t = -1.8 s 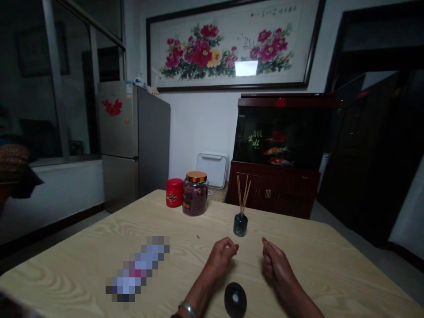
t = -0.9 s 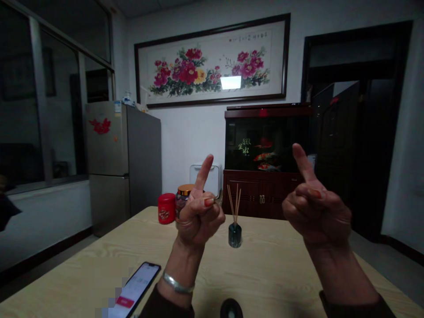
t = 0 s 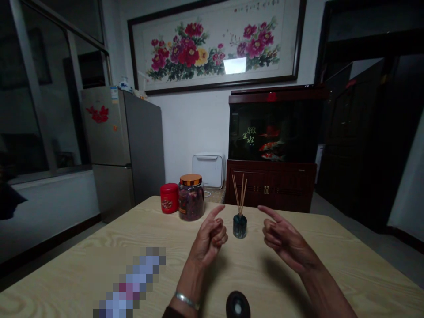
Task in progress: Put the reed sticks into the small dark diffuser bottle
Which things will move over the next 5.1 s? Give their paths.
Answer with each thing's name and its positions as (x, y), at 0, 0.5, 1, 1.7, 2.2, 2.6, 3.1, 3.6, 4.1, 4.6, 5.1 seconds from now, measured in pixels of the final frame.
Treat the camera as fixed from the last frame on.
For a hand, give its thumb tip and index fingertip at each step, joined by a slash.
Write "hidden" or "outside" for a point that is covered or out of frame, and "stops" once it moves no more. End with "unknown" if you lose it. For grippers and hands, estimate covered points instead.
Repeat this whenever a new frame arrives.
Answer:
small dark diffuser bottle: (240, 226) (239, 225) (236, 250) (237, 253) (236, 251) (236, 252) (235, 252) (235, 252) (235, 251) (234, 251) (239, 266)
round black lid: (238, 306) (238, 306) (238, 306) (238, 306) (244, 279) (240, 232) (241, 238) (240, 238) (240, 238) (238, 238) (242, 247)
bunch of reed sticks: (240, 193) (240, 193) (247, 213) (262, 256) (282, 272) stops
left hand: (222, 224)/(223, 212) (231, 246)/(228, 241) (247, 270)/(241, 241) (246, 272)/(240, 244) (245, 271)/(241, 244) (246, 272)/(240, 245) (245, 272)/(240, 244) (246, 272)/(240, 244) (245, 273)/(241, 245) (244, 271)/(240, 244) (238, 294)/(234, 251)
right hand: (270, 226)/(261, 210) (235, 224)/(238, 216) unknown

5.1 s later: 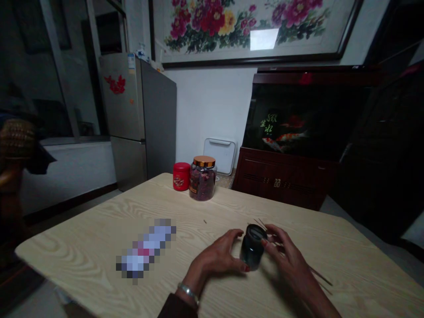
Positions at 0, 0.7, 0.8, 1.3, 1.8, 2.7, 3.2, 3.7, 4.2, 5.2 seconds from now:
small dark diffuser bottle: (252, 251) (265, 259) (265, 259) (265, 259) (258, 253) (251, 246) (251, 245) (251, 247) (250, 243) (250, 243)
round black lid: (256, 233) (267, 238) (267, 238) (267, 238) (255, 233) (254, 233) (255, 233) (274, 278) (249, 291) (249, 291)
left hand: (248, 275)/(245, 235) (230, 155)/(238, 193) (232, 168)/(238, 205) (238, 188)/(237, 217) unknown
right hand: (265, 238)/(264, 230) (361, 157)/(338, 201) (341, 169)/(326, 211) (313, 188)/(306, 224) (248, 234)/(257, 229) (251, 240)/(251, 227) (255, 242)/(250, 229) (271, 286)/(271, 263) (285, 263)/(284, 261) (276, 212)/(279, 214)

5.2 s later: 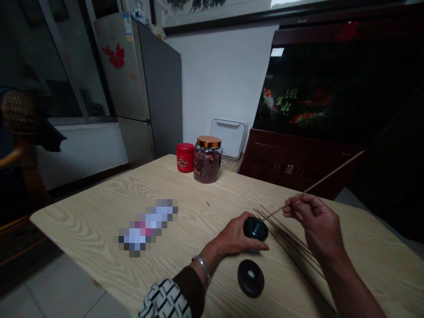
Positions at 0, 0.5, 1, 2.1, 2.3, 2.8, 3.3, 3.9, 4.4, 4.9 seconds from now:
thin reed stick: (313, 186) (265, 190) stops
thin reed stick: hidden hidden hidden (306, 186) (302, 184) (286, 185) (270, 188) stops
thin reed stick: hidden hidden hidden hidden hidden hidden hidden hidden (300, 188) (307, 181)
right hand: (291, 199)/(293, 202) (266, 213)/(266, 217) (300, 235)/(299, 237) (302, 192)/(301, 190) (292, 193)/(292, 191) (278, 199)/(278, 198) (292, 222)/(293, 228) (296, 234)/(295, 237) (301, 203)/(300, 200) (291, 194)/(293, 192)

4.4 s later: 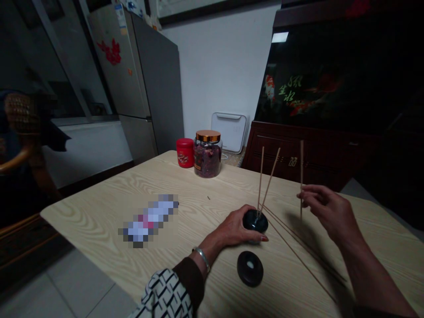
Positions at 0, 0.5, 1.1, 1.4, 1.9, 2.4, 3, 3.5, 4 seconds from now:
thin reed stick: (301, 180) (308, 172) (275, 182) (275, 182) (275, 182) (275, 182) hidden hidden hidden
thin reed stick: hidden hidden hidden hidden (293, 204) (307, 175) (270, 181) hidden hidden
right hand: (302, 195)/(302, 192) (290, 186)/(293, 184) (287, 209)/(287, 214) (299, 231)/(298, 233) (299, 211)/(300, 215) (295, 185)/(299, 183) (275, 202)/(276, 205) (297, 234)/(295, 234) (300, 197)/(301, 201)

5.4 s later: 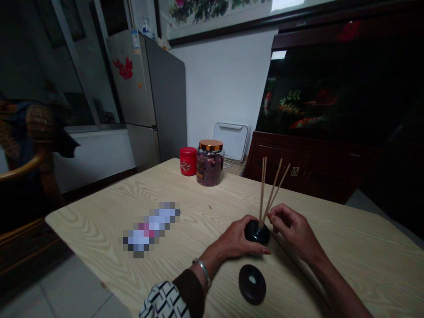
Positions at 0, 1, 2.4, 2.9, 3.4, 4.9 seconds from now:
small dark diffuser bottle: (257, 234) (257, 234) (258, 233) (263, 205) (264, 202) (264, 202)
bunch of reed sticks: hidden hidden (268, 192) (274, 170) stops
left hand: (271, 256)/(262, 225) (272, 257)/(262, 226) (267, 264)/(260, 217) (260, 242)/(249, 207) (254, 231)/(254, 219) (247, 198)/(249, 175)
right hand: (271, 215)/(273, 218) (304, 201)/(304, 203) (258, 244)/(253, 220) (262, 205)/(263, 196) (274, 224)/(273, 224) (329, 199)/(313, 178)

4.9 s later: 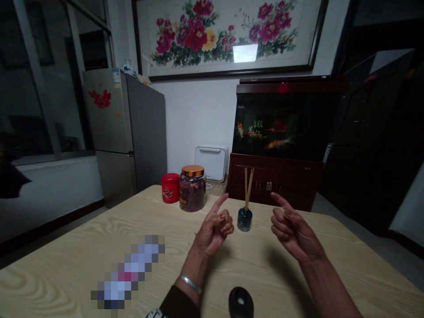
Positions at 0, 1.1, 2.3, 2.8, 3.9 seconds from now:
small dark diffuser bottle: (244, 220) (239, 248) stops
round black lid: (241, 303) (241, 303) (241, 303) (247, 273) (243, 231)
bunch of reed sticks: (248, 187) hidden (271, 253) stops
left hand: (227, 219)/(227, 198) (245, 266)/(242, 233) stops

